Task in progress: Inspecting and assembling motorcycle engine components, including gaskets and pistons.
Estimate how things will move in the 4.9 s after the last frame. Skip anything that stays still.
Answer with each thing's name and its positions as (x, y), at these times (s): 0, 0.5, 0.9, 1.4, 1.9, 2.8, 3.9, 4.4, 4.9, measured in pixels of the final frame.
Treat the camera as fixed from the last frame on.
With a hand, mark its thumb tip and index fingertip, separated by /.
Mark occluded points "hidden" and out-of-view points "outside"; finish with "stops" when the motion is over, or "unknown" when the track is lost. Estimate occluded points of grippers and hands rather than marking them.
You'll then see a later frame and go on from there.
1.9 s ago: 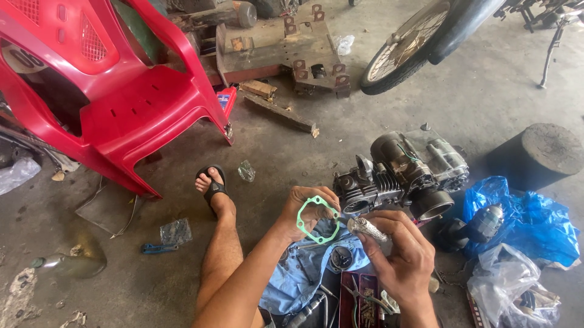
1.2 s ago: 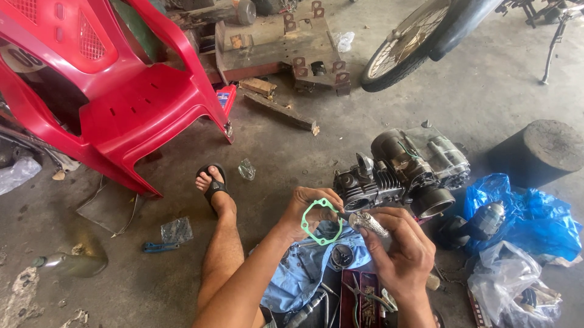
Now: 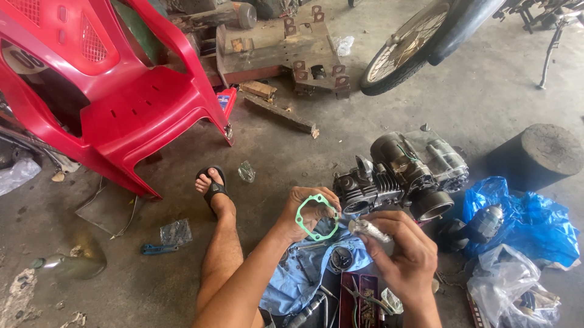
green gasket: (318, 218) (318, 209) (321, 206) (332, 210) (340, 219) (342, 226) (328, 205) (357, 195) (364, 197)
silver sealant tube: (369, 230) (354, 241) (349, 243) (352, 242) (359, 238) (376, 222) hidden hidden hidden
left hand: (333, 214)/(333, 205) (332, 204)/(331, 199) (333, 201)/(332, 196) (341, 205)/(338, 197) (346, 212)/(346, 207) (350, 221)/(351, 211) (335, 198)/(334, 190) (337, 207)/(339, 197) (345, 207)/(347, 204)
right hand: (362, 234)/(371, 223) (347, 245)/(354, 233) (344, 247)/(351, 234) (347, 246)/(355, 233) (350, 240)/(361, 228) (365, 223)/(377, 217) (345, 221)/(331, 221) (359, 212)/(356, 210) (358, 211)/(356, 208)

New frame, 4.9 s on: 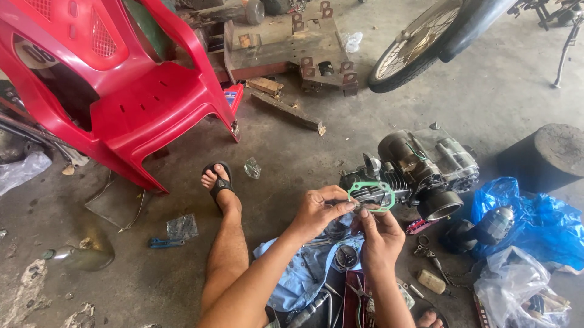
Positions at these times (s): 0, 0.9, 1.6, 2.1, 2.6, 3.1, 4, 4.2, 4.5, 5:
green gasket: (371, 197) (366, 197) (366, 195) (362, 202) (359, 208) (357, 213) (355, 213) (351, 222) (353, 213) (354, 215)
left hand: (351, 207)/(353, 204) (349, 203)/(351, 197) (352, 207)/(351, 191) (347, 201)/(348, 193) (351, 209)/(350, 206) (351, 216)/(350, 208) (353, 210)/(351, 204) (355, 215)/(351, 208) (353, 216)/(354, 206) (351, 212)/(350, 203)
right hand: (364, 211)/(362, 208) (378, 209)/(379, 207) (382, 208)/(385, 204) (381, 210)/(384, 203) (378, 213)/(378, 207) (367, 219)/(367, 210) (369, 214)/(371, 210) (365, 217)/(367, 212) (363, 217)/(365, 211) (370, 210)/(369, 207)

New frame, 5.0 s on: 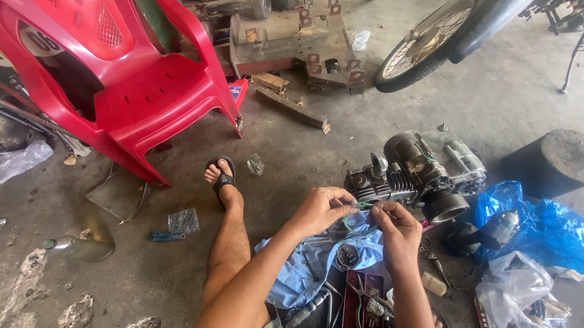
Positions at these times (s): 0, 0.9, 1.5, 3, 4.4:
green gasket: (359, 215) (363, 203) (360, 190) (367, 194) (366, 190)
left hand: (355, 212)/(355, 203) (352, 203)/(352, 199) (360, 212)/(357, 200) (351, 194)/(350, 182) (353, 193)/(354, 193)
right hand: (375, 210)/(373, 207) (383, 205)/(380, 206) (378, 205)/(371, 206) (395, 207)/(385, 195) (370, 208)/(368, 209)

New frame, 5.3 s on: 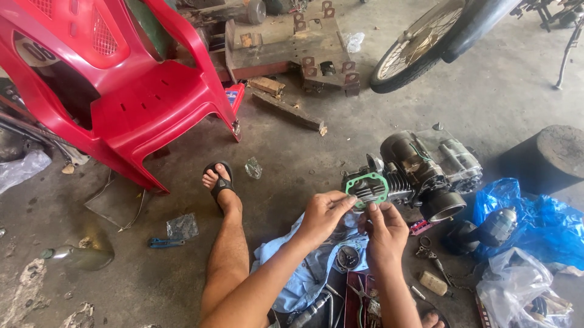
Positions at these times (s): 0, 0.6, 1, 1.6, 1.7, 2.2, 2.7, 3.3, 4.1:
green gasket: (367, 190) (369, 195) (369, 195) (359, 201) (360, 204) (354, 212) (356, 199) (355, 204) (340, 187)
left hand: (354, 202)/(357, 202) (352, 202)/(351, 197) (354, 203)/(352, 197) (348, 196)/(350, 191) (350, 199)/(349, 194) (350, 203)/(348, 198) (348, 207)/(342, 201) (341, 207)/(339, 200) (333, 192)/(332, 190)
right hand: (374, 205)/(371, 207) (368, 208)/(371, 200) (381, 204)/(382, 204) (379, 205)/(377, 202) (380, 205)/(378, 203) (373, 209)/(374, 214) (389, 201)/(371, 203) (377, 201)/(370, 203) (351, 194)/(358, 187)

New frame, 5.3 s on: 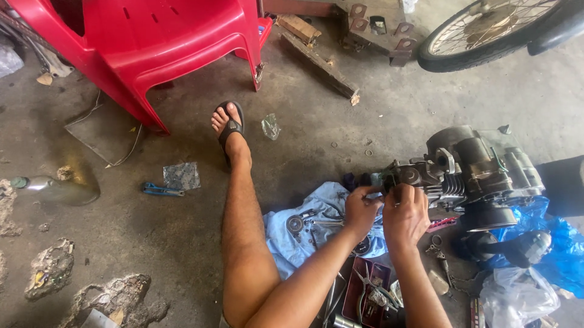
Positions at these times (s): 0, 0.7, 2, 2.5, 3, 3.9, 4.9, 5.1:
round metal cam sprocket: (361, 245) (361, 245) (361, 245) (361, 245) (361, 245) (355, 237) (321, 243) (321, 243)
left hand: (382, 199)/(381, 190) (381, 193)/(379, 180) (379, 185)/(380, 176) (384, 196)/(373, 179) (373, 193)/(366, 172) (351, 146)/(341, 129) (353, 150)/(344, 132) (353, 150)/(344, 133)
right hand: (391, 191)/(399, 189) (390, 189)/(399, 187) (393, 192)/(398, 185) (395, 195)/(402, 187) (381, 218)/(390, 213) (345, 246)/(367, 232) (342, 250)/(360, 233) (342, 255)/(362, 236)

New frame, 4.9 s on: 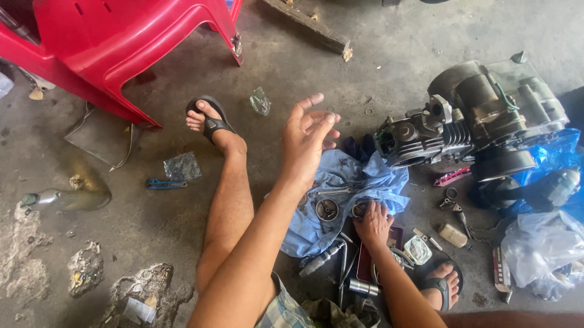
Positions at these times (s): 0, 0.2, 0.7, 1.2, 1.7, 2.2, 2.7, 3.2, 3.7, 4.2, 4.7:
finned metal cylinder head cover: (361, 210) (363, 210) (345, 198) (351, 179) (360, 173) (361, 174) (369, 170) (361, 162) (344, 156) (353, 158) (355, 157)
left hand: (332, 117)/(322, 98) (332, 118)/(322, 99) (352, 146)/(351, 131) (333, 174)/(335, 153) (340, 186)/(338, 152) (327, 149)/(324, 133) (330, 135)/(336, 157) (350, 166)/(360, 140) (352, 173)/(352, 138) (362, 175)/(360, 142) (367, 173)/(361, 141)
right hand: (354, 219)/(371, 200) (354, 224)/(373, 202) (333, 208)/(359, 186) (326, 194)/(390, 174) (361, 190)/(384, 162) (397, 164)/(348, 169) (374, 188)/(384, 153) (392, 183)/(429, 151) (402, 192)/(402, 188) (382, 182)/(374, 175) (384, 178)/(371, 171)

